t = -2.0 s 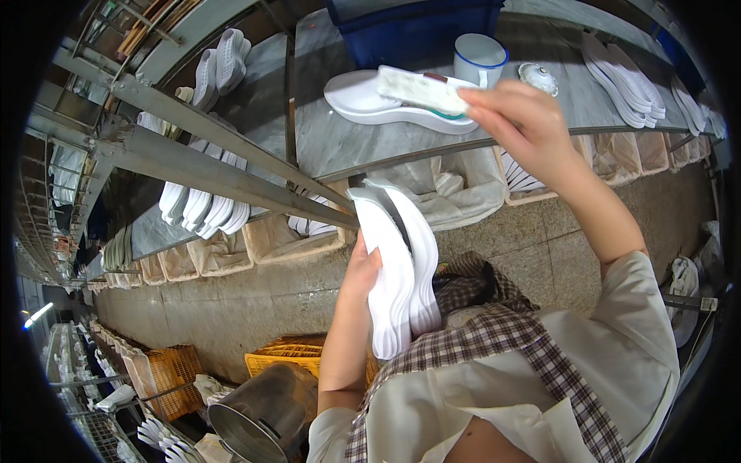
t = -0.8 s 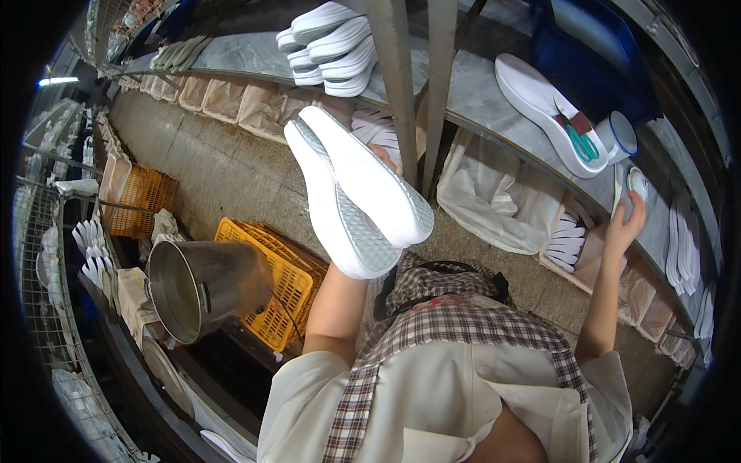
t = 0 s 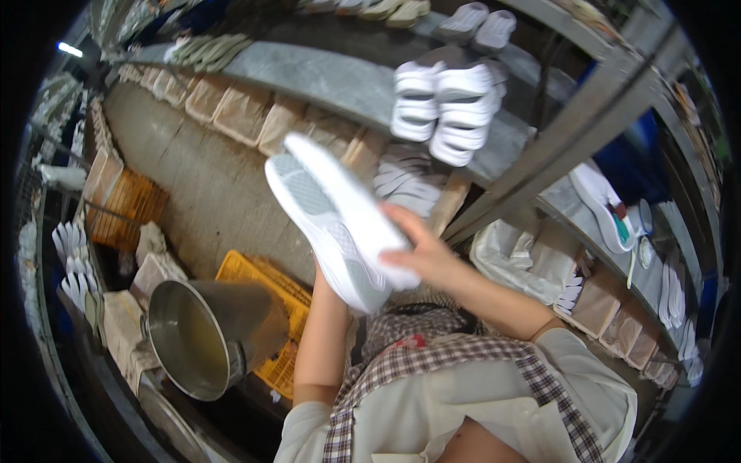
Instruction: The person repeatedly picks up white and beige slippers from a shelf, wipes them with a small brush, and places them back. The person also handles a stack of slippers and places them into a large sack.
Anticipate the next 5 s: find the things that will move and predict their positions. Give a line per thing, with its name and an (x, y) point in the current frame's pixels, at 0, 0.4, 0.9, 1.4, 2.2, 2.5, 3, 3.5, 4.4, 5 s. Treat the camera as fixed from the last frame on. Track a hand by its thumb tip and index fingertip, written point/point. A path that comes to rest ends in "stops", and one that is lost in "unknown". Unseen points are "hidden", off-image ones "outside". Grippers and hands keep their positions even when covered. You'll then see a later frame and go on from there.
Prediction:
white shoe soles with grey tread: (321, 235) (260, 213) (246, 154) (298, 70) hidden hidden hidden hidden hidden hidden
white shoe soles with grey tread: (351, 208) (348, 141) (266, 122) (327, 60) (329, 93) (417, 66) (457, 97) hidden hidden hidden
stack of white shoe soles: (417, 100) (417, 100) (417, 100) (417, 100) (417, 100) (417, 100) (423, 96) (366, 101) (170, 336) (197, 342)
left hand: (339, 210)/(361, 203) (237, 194)/(268, 167) (255, 123)/(274, 119) (284, 53)/(308, 65) (348, 43)/(361, 48) (426, 24)/(437, 28) (465, 57)/(476, 75) (383, 72)/(399, 87) (197, 306)/(222, 332) (221, 326)/(225, 350)
right hand: (381, 256)/(383, 205) (395, 152)/(362, 151) (285, 131)/(283, 110) (359, 69)/(331, 62) (339, 115)/(331, 101) (396, 79)/(418, 77) (424, 133)/(447, 163) (359, 162)/(392, 176) (185, 237)/(191, 238) (184, 234)/(188, 235)

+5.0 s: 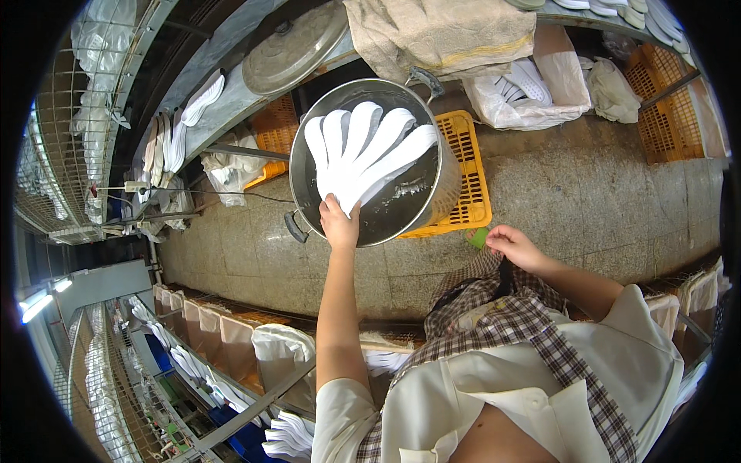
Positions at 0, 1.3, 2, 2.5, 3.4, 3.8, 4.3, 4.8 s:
stack of white shoe soles: (365, 156) (364, 159) (294, 211) (301, 319) (359, 371) (329, 360) (322, 444) outside
left hand: (358, 203)/(329, 194) (321, 192)/(301, 180) (283, 273)/(290, 269) (333, 368)/(336, 354) (386, 384)/(393, 374) (361, 374)/(367, 366) (361, 453)/(367, 434) outside
right hand: (488, 242)/(487, 242) (490, 237)/(489, 238) (384, 279)/(375, 262) (351, 336)/(345, 317) (384, 364)/(382, 358) (359, 353)/(357, 344) (345, 433)/(344, 418) outside/(416, 458)

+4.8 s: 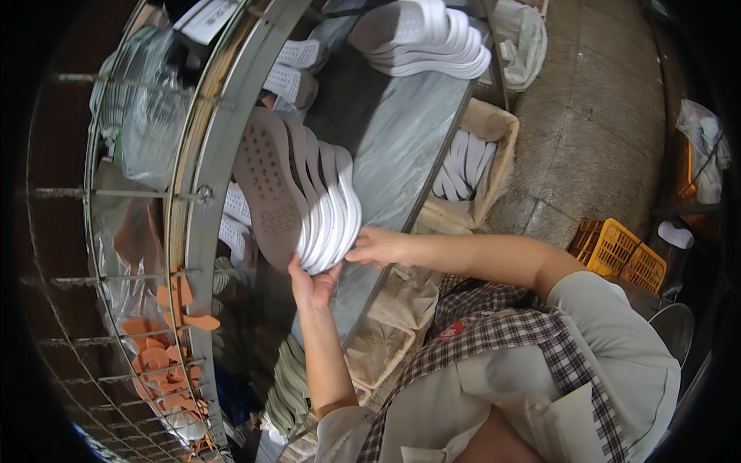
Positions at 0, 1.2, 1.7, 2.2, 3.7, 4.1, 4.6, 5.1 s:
stack of white shoe soles: (296, 191) (287, 216) stops
white shoe soles with grey tread: (301, 54) (301, 54) (301, 54) (293, 45) (523, 158) (525, 156) (528, 127) (541, 145)
white shoe soles with perforated top: hidden hidden hidden hidden (548, 188) (547, 186) (576, 134) (584, 151)
left hand: (295, 252)/(311, 240) (370, 217)/(348, 206) (317, 67)/(309, 76) (321, 57)/(317, 59) (508, 155)/(515, 161) (513, 155)/(518, 154) (525, 141)/(528, 126) (534, 137)/(534, 129)
right hand: (347, 257)/(350, 240) (489, 193)/(485, 193) (533, 198)/(531, 198) (523, 183)/(521, 184) (566, 158)/(521, 159) (564, 155)/(521, 157) (566, 159)/(558, 120) (583, 178)/(572, 139)

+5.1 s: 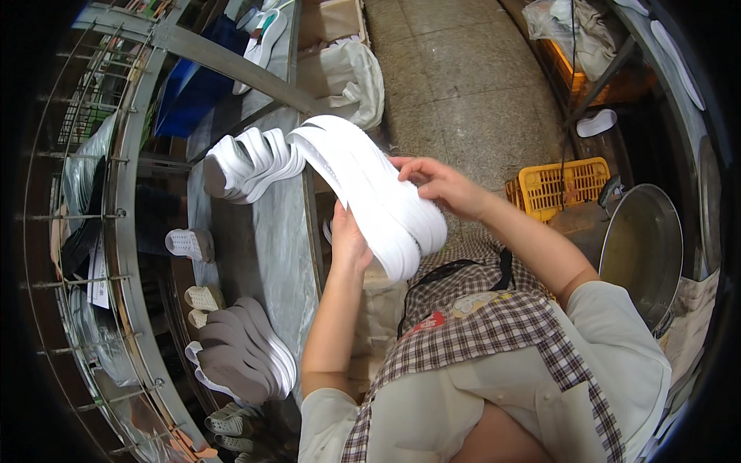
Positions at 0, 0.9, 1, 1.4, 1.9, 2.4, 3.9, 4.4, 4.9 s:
stack of white shoe soles: (251, 163) (251, 163) (251, 163) (251, 165) (270, 173) (408, 205) (307, 216) stops
white shoe soles with grey tread: (359, 206) (251, 277) (237, 281) (208, 179) (219, 186) hidden hidden hidden hidden
white shoe soles with perforated top: (394, 185) (352, 216) (319, 236) (271, 242) stops
left hand: (365, 191)/(368, 180) (243, 281)/(262, 238) (222, 276)/(236, 247) (203, 192)/(203, 188) (215, 180)/(219, 170) (378, 224)/(357, 207) (311, 237)/(294, 238) (313, 228)/(297, 233) (308, 224)/(300, 228)
right hand: (421, 199)/(391, 172) (383, 192)/(357, 201) (333, 210)/(318, 224) (291, 194)/(293, 182) (304, 133)/(302, 158) (408, 160)/(397, 180) (388, 207)/(387, 198) (399, 201)/(397, 198) (397, 206)/(395, 201)

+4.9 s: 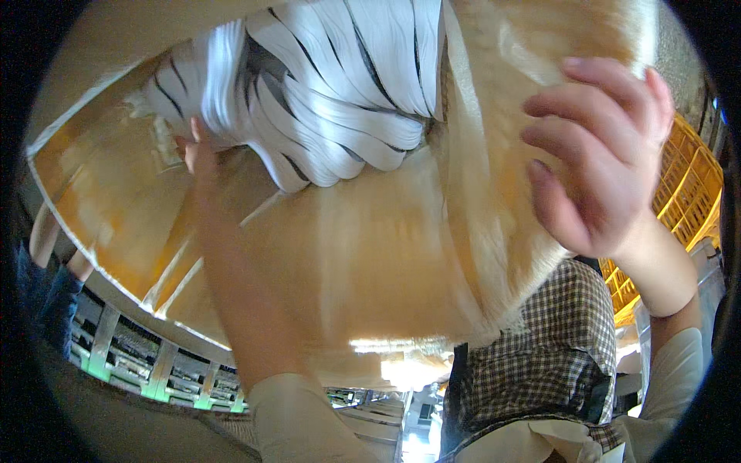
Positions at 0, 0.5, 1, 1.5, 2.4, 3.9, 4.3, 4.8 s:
stack of white shoe soles: outside outside outside outside hidden (356, 78) (351, 103) (168, 197)
left hand: (196, 120)/(185, 129) (505, 425)/(455, 423) outside outside/(287, 460) unknown
right hand: (553, 166)/(549, 134) (602, 440)/(651, 412) unknown

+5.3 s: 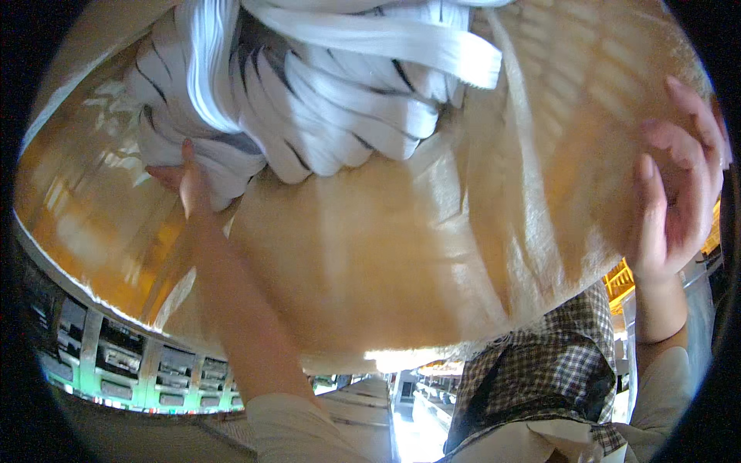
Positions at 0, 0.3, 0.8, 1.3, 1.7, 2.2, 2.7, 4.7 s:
stack of white shoe soles: (203, 162) (203, 144) (204, 153) stops
small bunch of white soles: (388, 44) (388, 44) (369, 71) outside (165, 179) (148, 175) (158, 186) (151, 149)
left hand: (186, 138)/(148, 169) (206, 110)/(157, 137) (335, 85)/(337, 56) outside (169, 197)/(132, 218) (163, 185)/(124, 190) (155, 195)/(115, 188) (185, 176)/(159, 186)
right hand: (654, 159)/(652, 127) (645, 158)/(647, 130) (617, 148)/(625, 124) (615, 147)/(623, 126) (617, 152)/(631, 131) (658, 167)/(655, 131) (661, 159)/(660, 127) (649, 127)/(649, 80)

